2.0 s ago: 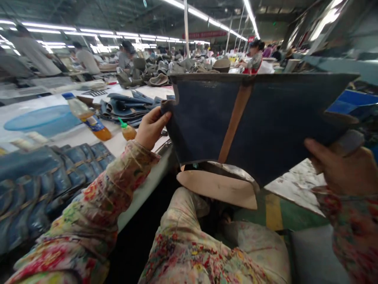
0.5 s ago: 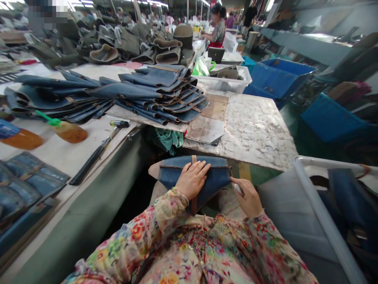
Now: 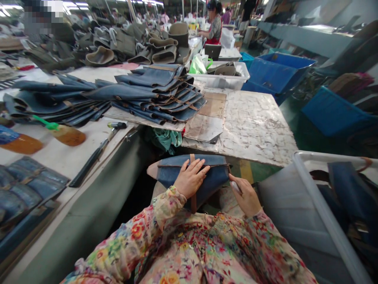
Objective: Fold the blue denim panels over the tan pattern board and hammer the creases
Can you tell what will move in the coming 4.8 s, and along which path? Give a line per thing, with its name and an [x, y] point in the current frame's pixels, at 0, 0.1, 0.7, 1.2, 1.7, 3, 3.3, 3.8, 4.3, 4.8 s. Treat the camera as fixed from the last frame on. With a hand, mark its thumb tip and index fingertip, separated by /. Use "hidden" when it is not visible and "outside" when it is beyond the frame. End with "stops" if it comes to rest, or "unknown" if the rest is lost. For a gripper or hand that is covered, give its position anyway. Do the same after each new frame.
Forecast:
blue denim panel with tan stripe: [202, 177] [204, 177] [189, 170] [187, 169] [195, 167] [192, 176] [192, 175] [193, 175] [190, 179] [188, 181]
small flat grey pressing tool: [236, 187] [235, 187] [243, 179] [228, 162] [207, 167] [195, 169] [194, 168] [193, 165] [187, 166] [167, 168]
left hand: [204, 176]/[209, 168] [205, 174]/[209, 168] [227, 176]/[225, 165] [222, 174]/[222, 166] [201, 174]/[203, 166] [190, 174]/[191, 170] [190, 178]/[192, 170] [193, 176]/[193, 170] [181, 177]/[183, 168] [163, 177]/[165, 169]
right hand: [233, 187]/[228, 176] [232, 187]/[228, 176] [237, 180]/[236, 167] [231, 171]/[226, 162] [209, 174]/[204, 167] [199, 173]/[194, 168] [198, 172]/[194, 168] [198, 169]/[192, 163] [193, 171]/[186, 167] [169, 172]/[166, 171]

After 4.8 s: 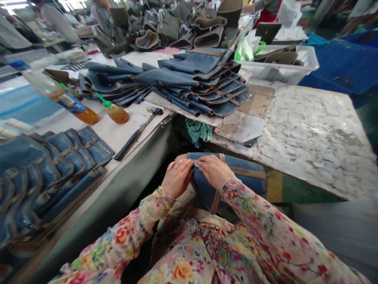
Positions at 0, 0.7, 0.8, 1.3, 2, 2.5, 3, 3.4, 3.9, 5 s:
hammer with black grip: [139, 132] [139, 132] [139, 132] [141, 128] [199, 173] [200, 168] [200, 184] [198, 182] [225, 175] hidden
small flat grey pressing tool: [197, 163] [217, 165] [228, 166] [241, 171] [244, 181] [244, 180] [247, 187] [247, 187] [248, 187] [273, 186]
left hand: [192, 171]/[194, 163] [190, 170]/[193, 162] [190, 170]/[193, 163] [141, 137]/[141, 132] [184, 189]/[184, 192] [185, 193]/[185, 190] [183, 196]/[183, 195] [183, 198]/[184, 195] [208, 191]/[206, 190] unknown
right hand: [199, 167]/[195, 165] [221, 170]/[215, 166] [231, 172]/[225, 167] [246, 179]/[241, 169] [248, 191]/[242, 180] [249, 192]/[243, 179] [252, 196]/[245, 183] [252, 197]/[246, 184] [253, 198]/[248, 186] [267, 193]/[269, 178]

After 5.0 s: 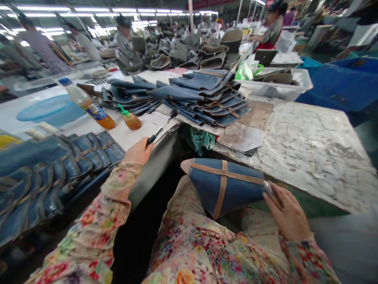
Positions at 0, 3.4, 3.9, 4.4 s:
small flat grey pressing tool: [270, 190] hidden hidden [314, 196]

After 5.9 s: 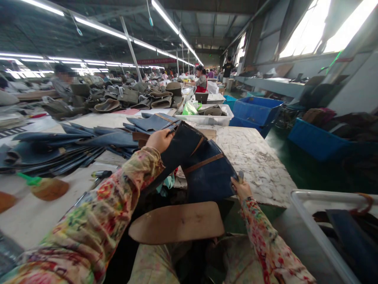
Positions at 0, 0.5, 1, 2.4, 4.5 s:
blue denim panel with tan stripe: [176, 150] [166, 140] [169, 128] [180, 219] [179, 226]
blue denim panel with tan stripe: [208, 171] [218, 171] [231, 171] [232, 175] [232, 175]
small flat grey pressing tool: [240, 177] [243, 170] [247, 162] [224, 184] [234, 208]
left hand: [176, 134]/[174, 138] [148, 119]/[147, 121] [155, 109]/[152, 118] [129, 246]/[137, 223] [223, 228]/[222, 217]

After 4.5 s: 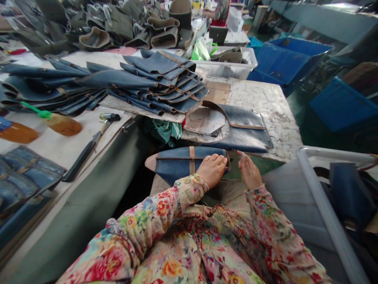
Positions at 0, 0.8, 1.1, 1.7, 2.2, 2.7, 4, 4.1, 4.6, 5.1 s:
blue denim panel with tan stripe: [188, 164] [186, 162] [195, 166] [191, 171] [192, 171] [192, 170] [192, 172] [192, 170] [191, 173] [187, 175]
small flat grey pressing tool: [240, 155] [215, 160] [206, 160] [197, 161] [195, 162] [194, 163] [196, 161] [196, 160] [193, 157] [178, 160]
left hand: [228, 168]/[228, 161] [210, 166]/[213, 159] [200, 166]/[203, 160] [186, 175]/[191, 163] [188, 166]/[189, 163] [188, 170]/[191, 163] [188, 170]/[192, 160] [189, 168]/[192, 159] [180, 170]/[183, 161] [173, 170]/[176, 161]
right hand: [242, 159]/[237, 152] [219, 167]/[215, 159] [208, 166]/[205, 159] [200, 166]/[196, 159] [198, 165]/[193, 161] [197, 165]/[194, 161] [199, 165]/[195, 160] [198, 163]/[194, 159] [197, 161]/[192, 156] [182, 164]/[176, 159]

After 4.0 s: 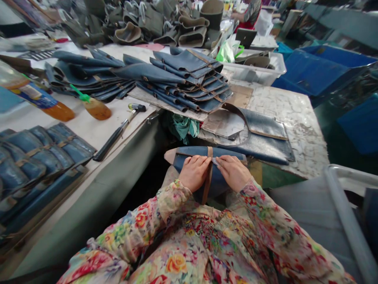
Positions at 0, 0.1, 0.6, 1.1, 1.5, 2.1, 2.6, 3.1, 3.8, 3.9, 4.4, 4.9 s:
hammer with black grip: [120, 130] [120, 130] [120, 130] [120, 130] [120, 130] [120, 130] [125, 123] [124, 125] [181, 166] [189, 165] [193, 162] [189, 168]
small flat grey pressing tool: [215, 161] [215, 160] [214, 156] [197, 157] [180, 155] [197, 160] [205, 161] [178, 151] [225, 176] stops
left hand: [207, 168]/[211, 159] [208, 167]/[211, 158] [199, 167]/[202, 158] [193, 166]/[196, 157] [177, 163]/[179, 155] [149, 148]/[148, 141] [123, 134]/[119, 132] [123, 134]/[119, 133] [175, 179]/[174, 183] [181, 178]/[181, 183] [181, 180]/[184, 175] [178, 181]/[179, 179]
right hand: [219, 165]/[214, 160] [218, 163]/[214, 158] [218, 161]/[212, 155] [201, 162]/[196, 156] [184, 160]/[178, 155] [202, 164]/[195, 160] [208, 166]/[202, 160] [181, 158]/[178, 156] [228, 184]/[223, 173] [231, 186]/[226, 175] stops

